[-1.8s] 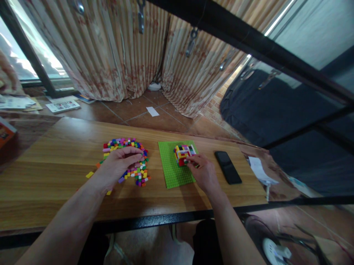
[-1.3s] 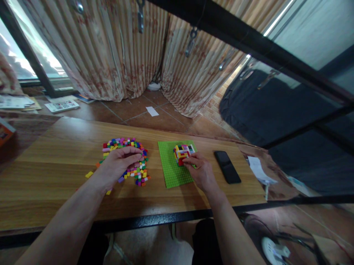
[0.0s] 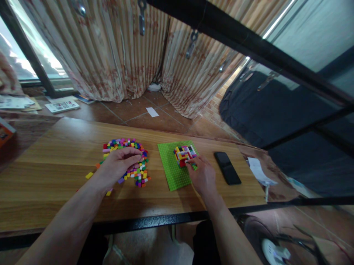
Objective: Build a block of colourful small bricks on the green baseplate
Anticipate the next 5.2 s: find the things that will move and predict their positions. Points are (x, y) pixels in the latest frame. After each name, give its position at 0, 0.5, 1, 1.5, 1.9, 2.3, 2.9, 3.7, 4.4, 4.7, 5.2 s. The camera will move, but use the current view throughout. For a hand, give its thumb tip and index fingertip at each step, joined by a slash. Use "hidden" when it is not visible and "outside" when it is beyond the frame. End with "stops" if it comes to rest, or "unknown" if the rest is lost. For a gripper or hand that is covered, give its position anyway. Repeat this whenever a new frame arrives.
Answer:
small green brick: hidden hidden hidden hidden hidden hidden (143, 157) (160, 167) (189, 162) stops
left hand: (147, 157)/(143, 156) (147, 157)/(143, 157) (148, 157)/(143, 157) (147, 158)/(143, 157) (149, 157)/(143, 158) (148, 158)/(143, 158) (148, 159)/(144, 159) (162, 168)/(161, 165) (159, 166)/(158, 162) stops
right hand: (188, 163)/(187, 163) (189, 162)/(188, 163) (190, 162)/(189, 164) (190, 162)/(189, 165) (191, 165)/(189, 163) (192, 160)/(192, 161) (190, 159)/(191, 162) (165, 169)/(161, 166) (192, 163)/(190, 163) stops

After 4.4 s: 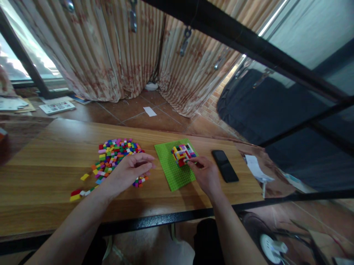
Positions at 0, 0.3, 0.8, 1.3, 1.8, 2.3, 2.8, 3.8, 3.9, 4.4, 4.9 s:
left hand: (155, 165)/(155, 162) (154, 166)/(154, 162) (154, 166)/(154, 162) (154, 167)/(154, 163) (153, 166)/(153, 163) (153, 167)/(153, 164) (152, 167)/(151, 164) (108, 147)/(108, 145) (107, 146)/(107, 145) (100, 145)/(100, 143) (99, 146)/(97, 146)
right hand: (189, 162)/(187, 162) (187, 164)/(186, 164) (187, 162)/(186, 164) (187, 163)/(185, 163) (188, 162)/(187, 162) (186, 162)/(188, 162) (186, 161)/(190, 163) (194, 172)/(179, 152) (191, 173)/(175, 152) (146, 175)/(140, 163) (105, 179)/(103, 172)

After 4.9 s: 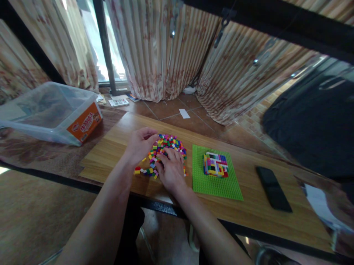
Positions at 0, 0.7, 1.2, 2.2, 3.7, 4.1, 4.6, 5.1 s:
small orange brick: hidden (185, 150) (190, 151) (223, 168) hidden hidden hidden hidden
small white brick: hidden hidden (186, 153) (187, 151) (197, 158) (204, 166) (205, 166) (230, 167)
left hand: (162, 136)/(159, 135) (186, 153)/(186, 154) (190, 156)/(188, 156) (190, 155)/(186, 152) (200, 162)/(197, 159) (205, 169)/(203, 160) (205, 168)/(202, 160) (203, 166)/(200, 164)
right hand: (157, 163)/(155, 157) (186, 152)/(182, 147) (191, 153)/(185, 152) (225, 170)/(222, 171) (233, 165)/(225, 169) (207, 167)/(202, 163) (207, 167)/(201, 166) (232, 169)/(228, 170)

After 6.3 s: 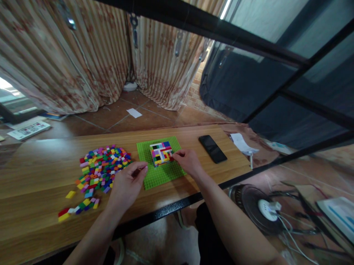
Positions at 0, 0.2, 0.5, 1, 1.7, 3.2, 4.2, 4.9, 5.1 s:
small pink brick: (146, 168) (148, 167) (148, 166) (151, 168) (175, 155) hidden hidden hidden hidden
small yellow-orange brick: hidden hidden hidden hidden hidden hidden (136, 180) (147, 163) (154, 159)
left hand: (147, 168)/(148, 167) (148, 169)/(150, 168) (148, 168)/(150, 167) (154, 168)/(153, 162) (152, 168)/(151, 165) (145, 167)/(144, 163) (123, 164)/(125, 161) (144, 166)/(146, 167) (140, 164)/(141, 166)
right hand: (173, 155)/(171, 159) (173, 155)/(171, 159) (175, 153)/(172, 157) (152, 169)/(149, 169) (176, 154)/(173, 157) (176, 148)/(177, 150) (139, 179)/(137, 182) (147, 164)/(145, 166) (155, 160)/(152, 162)

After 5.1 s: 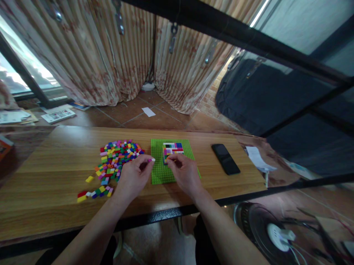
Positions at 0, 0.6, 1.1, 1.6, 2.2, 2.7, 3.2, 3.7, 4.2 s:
small yellow-orange brick: (167, 158) (181, 158) (181, 158) (180, 157) (180, 159) hidden hidden hidden hidden
small white brick: (153, 160) (152, 160) (153, 160) (154, 161) (157, 164) (161, 164) (162, 163) (175, 157) (183, 159)
left hand: (154, 162)/(154, 163) (154, 162)/(153, 164) (154, 162)/(154, 164) (154, 163)/(154, 165) (156, 165)/(158, 165) (161, 165)/(164, 164) (161, 165)/(163, 167) stops
right hand: (168, 160)/(165, 161) (183, 161)/(179, 161) (181, 160)/(179, 159) (181, 158)/(180, 159) (180, 158)/(182, 159) (162, 166)/(159, 162) (164, 164)/(160, 164) (175, 158)/(172, 159) (184, 160)/(182, 161)

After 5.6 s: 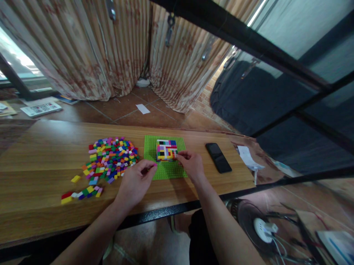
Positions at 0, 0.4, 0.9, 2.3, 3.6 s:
small magenta brick: (155, 166) (155, 166) (156, 165) (176, 156) (175, 153)
right hand: (176, 155)/(176, 155) (174, 155)/(175, 156) (166, 162)/(163, 159) (176, 156)/(175, 156) (176, 152)/(175, 155)

